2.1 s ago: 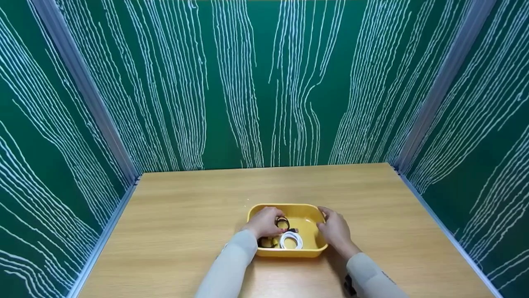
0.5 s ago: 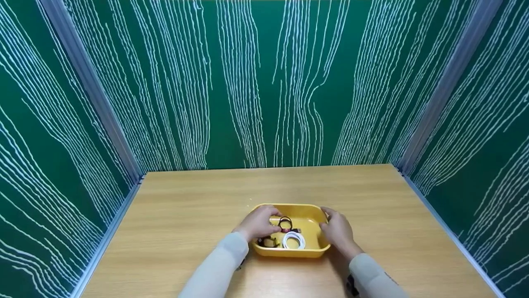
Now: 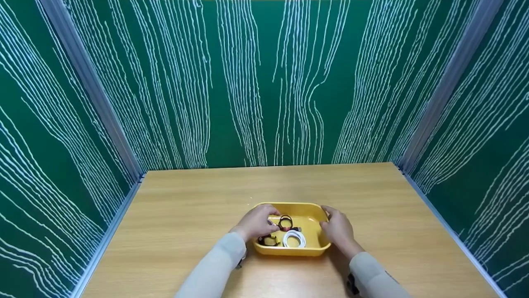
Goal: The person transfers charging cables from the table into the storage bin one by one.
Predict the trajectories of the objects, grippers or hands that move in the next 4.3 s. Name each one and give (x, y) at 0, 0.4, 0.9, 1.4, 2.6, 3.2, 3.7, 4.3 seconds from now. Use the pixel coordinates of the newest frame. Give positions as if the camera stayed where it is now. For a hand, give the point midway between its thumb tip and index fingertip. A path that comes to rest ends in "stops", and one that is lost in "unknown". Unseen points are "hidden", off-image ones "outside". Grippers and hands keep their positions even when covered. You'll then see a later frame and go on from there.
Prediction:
left hand: (290, 221) (286, 220) (280, 217) (272, 215) (254, 225) (252, 238) (249, 241) (248, 243)

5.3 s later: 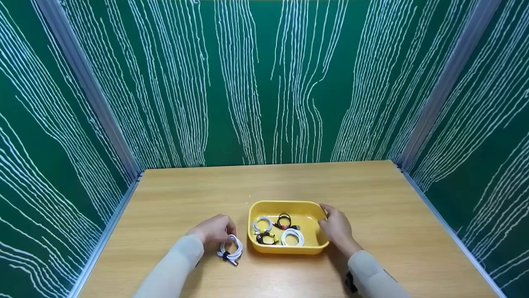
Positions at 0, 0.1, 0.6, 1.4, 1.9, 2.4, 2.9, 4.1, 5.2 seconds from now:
coiled white cable with black strap: (231, 249) (230, 249) (229, 246) (226, 243) (227, 237) (231, 231) (242, 227) (271, 222) (294, 223)
left hand: (243, 240) (242, 240) (239, 236) (237, 232) (238, 227) (242, 221) (251, 216) (281, 211) (301, 214)

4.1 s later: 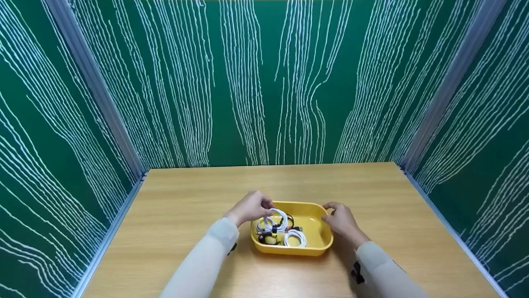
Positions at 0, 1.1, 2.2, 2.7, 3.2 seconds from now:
coiled white cable with black strap: (274, 222) (297, 224) (307, 229) stops
left hand: (284, 211) (304, 214) (312, 220) (316, 222) (317, 222)

